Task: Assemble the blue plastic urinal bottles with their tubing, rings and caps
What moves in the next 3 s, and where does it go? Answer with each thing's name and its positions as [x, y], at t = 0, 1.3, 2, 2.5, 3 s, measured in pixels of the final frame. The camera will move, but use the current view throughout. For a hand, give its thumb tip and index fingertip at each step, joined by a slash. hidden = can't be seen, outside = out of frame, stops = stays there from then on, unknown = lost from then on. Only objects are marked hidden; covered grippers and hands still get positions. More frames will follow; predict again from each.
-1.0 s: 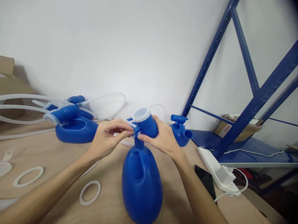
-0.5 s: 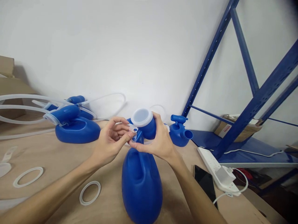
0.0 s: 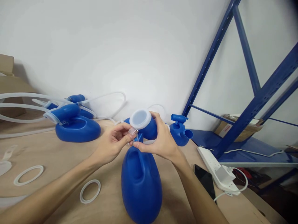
blue receiver cup with spout: [148, 128] [147, 130] [139, 133] [113, 119] [137, 145]
translucent white lid with strap: [141, 119] [141, 120] [130, 126] [96, 112] [121, 148]
white corrugated tube with cap: [157, 106] [157, 106] [164, 128] [154, 137] [139, 130]
left hand: [137, 133]/[137, 134] [141, 136]/[135, 139] [133, 142]/[133, 114] [106, 119]/[106, 98] [126, 158]/[127, 141]
right hand: [133, 143]/[143, 115] [136, 145]/[139, 121] [130, 141]/[135, 111] [148, 158]/[145, 130] [146, 173]/[136, 151]

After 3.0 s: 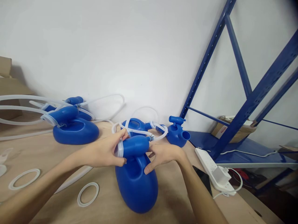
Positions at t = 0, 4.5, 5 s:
blue urinal bottle: [137, 182] [136, 138] [119, 141]
blue receiver cup with spout: [135, 146] [135, 119] [123, 123]
translucent white lid with strap: [120, 149] [126, 121] [112, 123]
blue urinal bottle: [176, 136] [165, 149] [165, 156]
blue receiver cup with spout: [176, 120] [179, 132] [180, 139]
white corrugated tube with cap: [137, 131] [139, 106] [143, 122]
left hand: [125, 160]/[125, 143] [133, 125]/[128, 116] [98, 173]/[106, 156]
right hand: [145, 175]/[134, 153] [159, 152]/[153, 131] [177, 146]/[175, 129]

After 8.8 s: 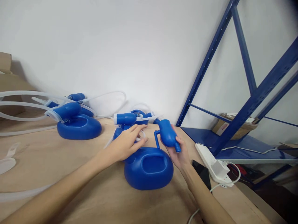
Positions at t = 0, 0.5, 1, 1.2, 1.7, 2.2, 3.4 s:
blue urinal bottle: [149, 169] [149, 169] [149, 169] [149, 169] [149, 169] hidden [143, 170]
blue receiver cup with spout: [168, 134] [158, 151] [160, 153] [161, 160] [160, 158] [167, 170] [139, 132]
white plastic ring: [140, 136] [149, 134] [148, 138] [148, 146] [147, 149] [155, 167] [128, 124]
left hand: [146, 137]/[148, 127] [153, 137]/[159, 126] [153, 139]/[156, 132] [156, 150]/[159, 135] [162, 161]/[155, 139] [167, 190]/[175, 150] [135, 129]/[137, 118]
right hand: [174, 135]/[171, 125] [168, 151]/[157, 138] [172, 150]/[160, 142] [172, 153]/[158, 145] [170, 154]/[159, 145] [176, 156]/[162, 149] [151, 161]/[152, 136]

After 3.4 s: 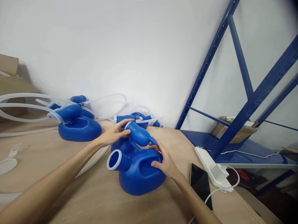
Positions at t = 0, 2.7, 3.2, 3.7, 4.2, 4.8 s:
blue urinal bottle: [142, 172] [148, 162] [149, 161] [148, 161] [148, 164] [148, 166]
blue receiver cup with spout: [138, 134] [160, 140] stops
white plastic ring: [128, 126] [151, 130] stops
white corrugated tube with cap: [88, 166] hidden [84, 194] [52, 161] [68, 163] [65, 159]
right hand: [150, 163]/[152, 138] [152, 147]/[154, 139] [153, 147]/[155, 139] [154, 150]/[153, 141] [152, 152]/[152, 144] [153, 154]/[152, 146]

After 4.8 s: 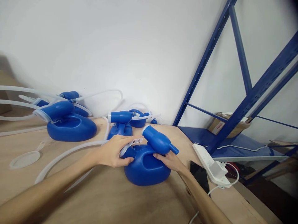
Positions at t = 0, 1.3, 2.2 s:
white corrugated tube with cap: [51, 164] [42, 167] [40, 158]
left hand: [133, 161]/[145, 138] [133, 147]/[135, 135] [139, 146]/[137, 150]

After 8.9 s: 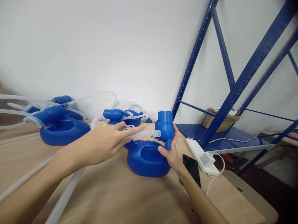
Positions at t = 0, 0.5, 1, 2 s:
blue receiver cup with spout: [165, 126] [149, 105] [177, 107] [181, 108]
white plastic ring: [165, 111] [149, 87] [164, 93] [202, 108]
white corrugated tube with cap: [72, 184] [74, 177] [73, 176] [85, 174]
left hand: [128, 138]/[143, 128] [126, 121]/[135, 106] [122, 120]/[133, 109] [127, 119]/[134, 107]
right hand: [159, 142]/[171, 123] [154, 114]/[148, 105] [169, 111]/[166, 107] [166, 113]/[169, 105]

